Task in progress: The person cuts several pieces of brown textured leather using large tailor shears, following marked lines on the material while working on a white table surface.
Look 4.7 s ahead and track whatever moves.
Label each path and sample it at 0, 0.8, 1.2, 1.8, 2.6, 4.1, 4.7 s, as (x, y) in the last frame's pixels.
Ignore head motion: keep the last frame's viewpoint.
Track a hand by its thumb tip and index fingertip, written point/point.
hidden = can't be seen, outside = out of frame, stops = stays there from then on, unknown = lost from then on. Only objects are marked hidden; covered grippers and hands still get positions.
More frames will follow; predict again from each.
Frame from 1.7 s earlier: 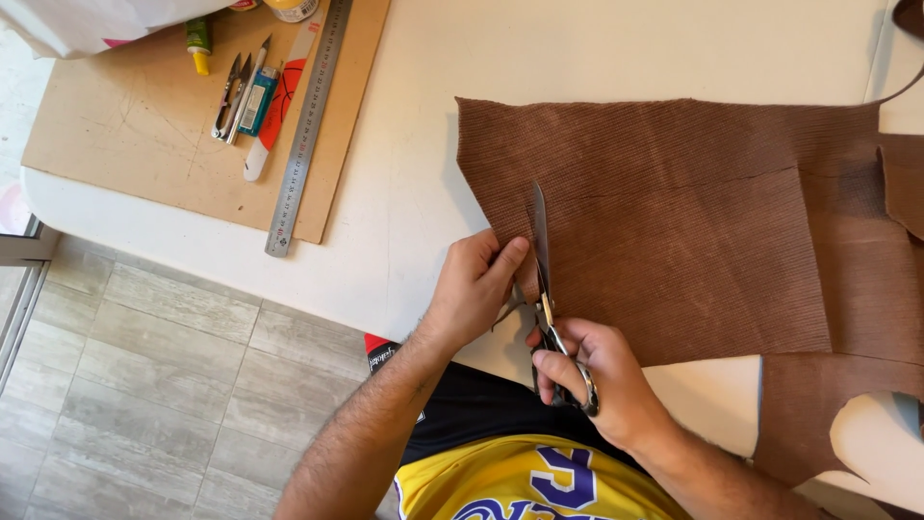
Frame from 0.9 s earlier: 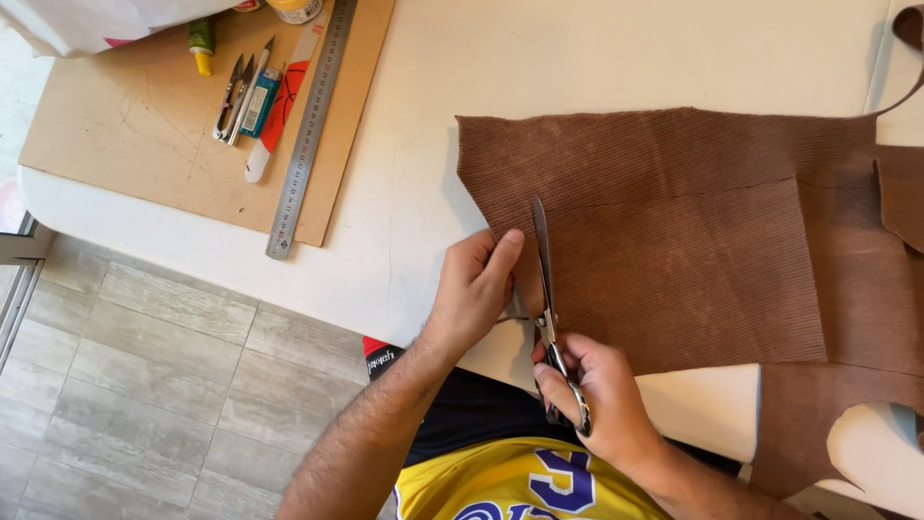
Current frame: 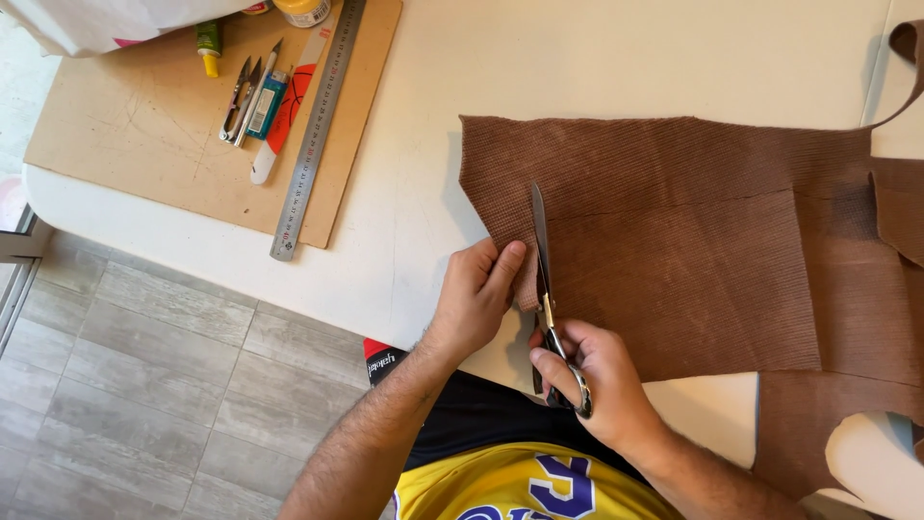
large metal tailor shears: (549, 313) (547, 295) (570, 407) (646, 471) (790, 431) (704, 311) (707, 311)
large brown leather hide: (845, 272) (846, 271) (851, 275) (771, 325) (751, 359) (735, 383) (735, 383)
rectangular brown leather piece: (673, 289) (672, 291) (650, 287) (480, 247) (474, 268) stops
left hand: (520, 243)/(504, 282) (521, 245)/(503, 286) (499, 223)/(480, 257) (379, 130)/(363, 123) (555, 410)/(589, 345) (564, 384)/(596, 355) (587, 411)/(582, 298)
right hand: (534, 353)/(532, 353) (530, 333)/(532, 341) (578, 465)/(563, 448) outside/(644, 510) (791, 487)/(770, 457) (723, 348)/(727, 350) (726, 348)/(739, 348)

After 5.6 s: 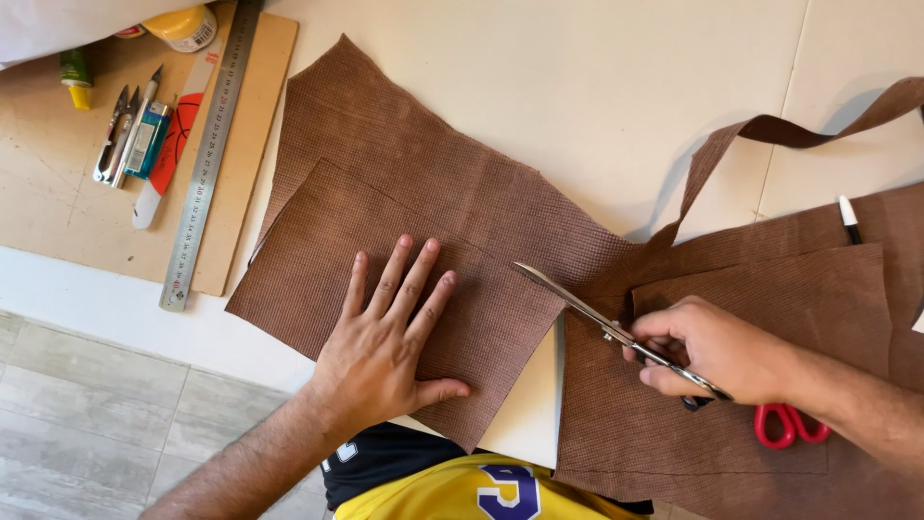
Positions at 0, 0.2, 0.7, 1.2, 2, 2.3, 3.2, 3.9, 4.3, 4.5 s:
large metal tailor shears: (619, 334) (602, 320) (604, 318) (606, 321) (588, 306) (590, 309) (574, 298) (580, 322) (563, 308) (566, 309)
rectangular brown leather piece: (396, 298) (396, 298) (396, 298) (396, 298) (396, 298) (396, 298) (396, 298) (402, 337) (391, 335) (391, 335)
left hand: (477, 397)/(454, 272) (477, 399)/(447, 270) (475, 398)/(444, 268) (476, 397)/(439, 266) (475, 398)/(428, 264) (474, 397)/(428, 264) (475, 401)/(429, 265) (491, 430)/(440, 296) stops
right hand: (637, 377)/(637, 375) (621, 362)/(625, 360) (623, 357)/(637, 357) (629, 358)/(643, 361) (606, 345)/(623, 350) (616, 346)/(636, 350) (593, 332)/(626, 332) (602, 358)/(627, 356) (593, 342)/(614, 344) (602, 340)/(619, 344)

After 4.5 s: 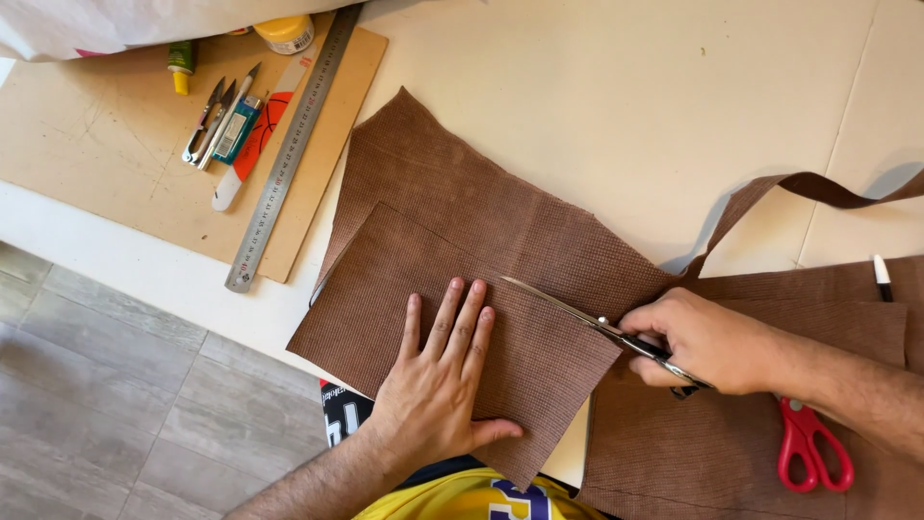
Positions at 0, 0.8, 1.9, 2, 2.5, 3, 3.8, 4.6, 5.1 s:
large metal tailor shears: (609, 331) (598, 326) (583, 313) (575, 309) (577, 308) (589, 321) (612, 394) (596, 362) (602, 363)
rectangular brown leather piece: (450, 338) (450, 338) (450, 338) (450, 338) (450, 338) (450, 338) (484, 346) (461, 338) (467, 331)
left hand: (530, 438)/(490, 305) (531, 438)/(491, 304) (532, 439)/(495, 310) (530, 440)/(497, 312) (524, 438)/(503, 319) (497, 416)/(460, 329) (435, 248)/(473, 167) (388, 264)/(436, 156) (405, 256)/(459, 144)
right hand: (643, 363)/(661, 369) (620, 366)/(639, 371) (624, 355)/(628, 356) (612, 348)/(619, 349) (614, 342)/(624, 348) (595, 379)/(606, 363) (609, 468)/(594, 416) (594, 407)/(589, 384) (598, 405)/(597, 381)

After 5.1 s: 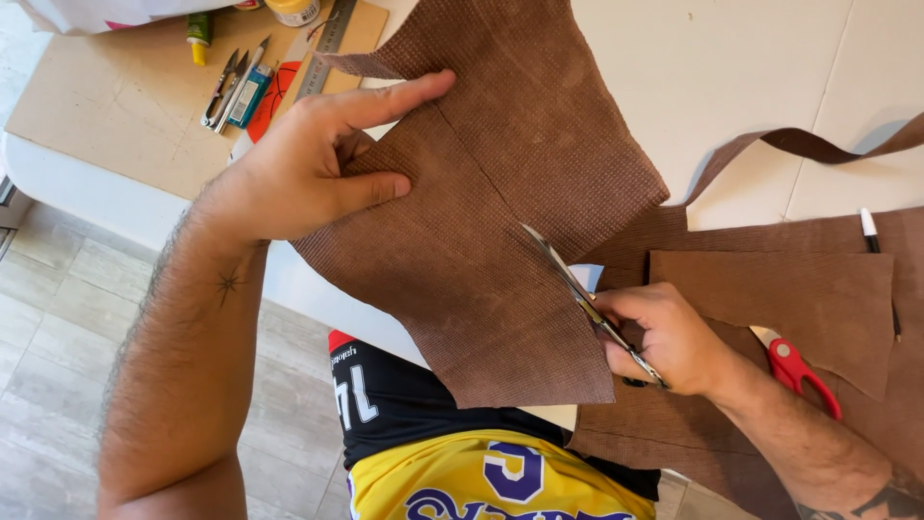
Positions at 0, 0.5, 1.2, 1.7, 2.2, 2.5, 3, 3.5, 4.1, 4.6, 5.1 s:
large metal tailor shears: (591, 308) (594, 318) (598, 305) (602, 304) (601, 296) (602, 294) (597, 291) (591, 286) (579, 292) (562, 287) (554, 284)
rectangular brown leather piece: (459, 267) (471, 272) (486, 269) (492, 273) (496, 272) (506, 269) (512, 281) (509, 295) (494, 280) (481, 294) (476, 304)
left hand: (400, 190)/(447, 82) (410, 193)/(459, 84) (423, 186)/(485, 73) (433, 189)/(496, 68) (442, 192)/(512, 72) (445, 196)/(516, 79) (455, 216)/(528, 103) (458, 234)/(530, 134) (450, 239)/(499, 144) (457, 212)/(457, 113) (459, 230)/(448, 122)
right hand: (586, 345)/(586, 326) (604, 351)/(605, 341) (601, 338)/(598, 322) (598, 344)/(602, 326) (598, 334)/(603, 320) (605, 334)/(611, 330) (601, 328)/(602, 310) (599, 326)/(587, 307) (588, 324)/(583, 314) (572, 329)/(557, 317) (575, 332)/(566, 317)

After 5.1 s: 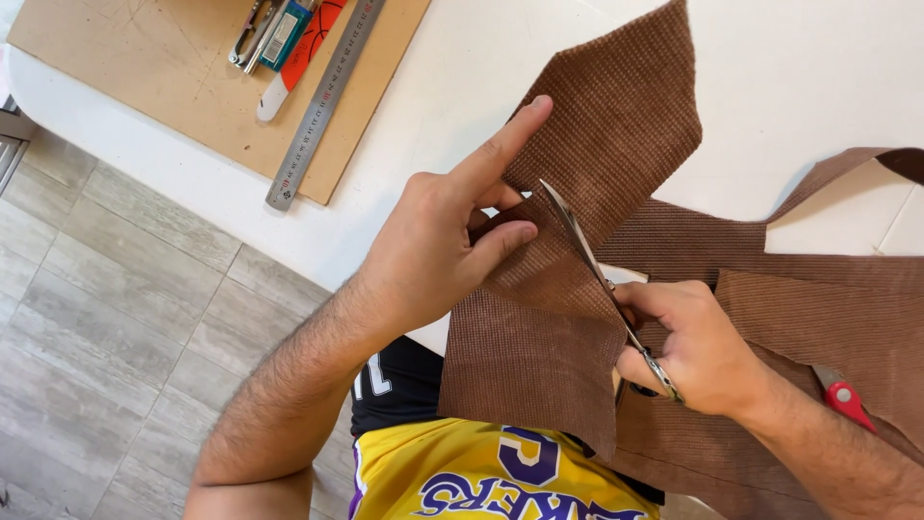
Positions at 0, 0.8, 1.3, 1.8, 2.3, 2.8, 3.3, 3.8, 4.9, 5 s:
large metal tailor shears: (609, 295) (609, 305) (603, 295) (598, 295) (596, 290) (594, 277) (660, 297) (901, 447) outside outside
rectangular brown leather piece: (534, 321) (527, 321) (524, 331) (523, 343) (529, 352) (516, 344) (440, 330) (559, 298) (609, 179) (609, 179)
left hand: (524, 231)/(537, 104) (516, 233)/(533, 102) (529, 244)/(517, 81) (533, 256)/(526, 85) (537, 257)/(509, 70) (522, 248)/(488, 50) (396, 198)/(372, 11) (539, 117)/outside (589, 50)/outside unknown
right hand: (626, 351)/(618, 333) (627, 354)/(614, 340) (609, 343)/(601, 324) (605, 343)/(600, 318) (607, 335)/(601, 312) (598, 326)/(595, 303) (679, 370)/(655, 334) (847, 491)/(839, 426) (909, 406)/outside outside

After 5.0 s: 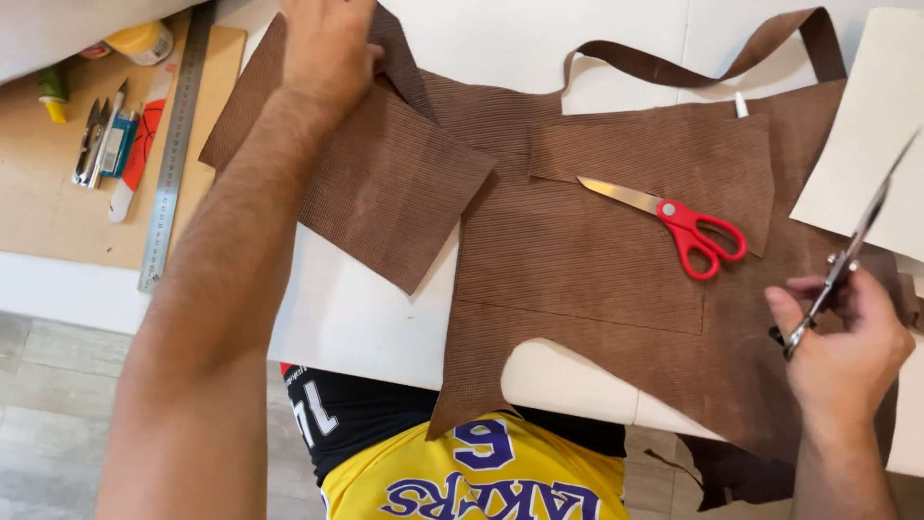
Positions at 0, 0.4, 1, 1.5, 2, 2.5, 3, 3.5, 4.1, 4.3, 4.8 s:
large metal tailor shears: (840, 269) (851, 356) (831, 409) (845, 435) (793, 426) (702, 484) outside (686, 443) (670, 453) (689, 427) (697, 428)
large brown leather hide: (606, 253) (606, 253) (606, 253) (606, 253) (606, 253) (606, 253) (664, 267) (672, 255) stops
rectangular brown leather piece: (354, 162) (354, 162) (354, 162) (354, 162) (354, 162) (313, 173) (326, 199) stops
tapered brown leather scrap: (667, 159) (676, 155) (441, 32) (460, 43) stops
red-handled scissors: (674, 215) (674, 215) (674, 215) (663, 216) (350, 115) (309, 139) stops
right hand: (776, 289)/(804, 285) (792, 377)/(834, 349) (778, 441)/(812, 394) (796, 460)/(804, 418) (741, 452)/(764, 407) outside/(669, 473) outside (667, 472)/(650, 454) (644, 475)/(640, 473) (665, 456)/(650, 448) (675, 458)/(664, 457)

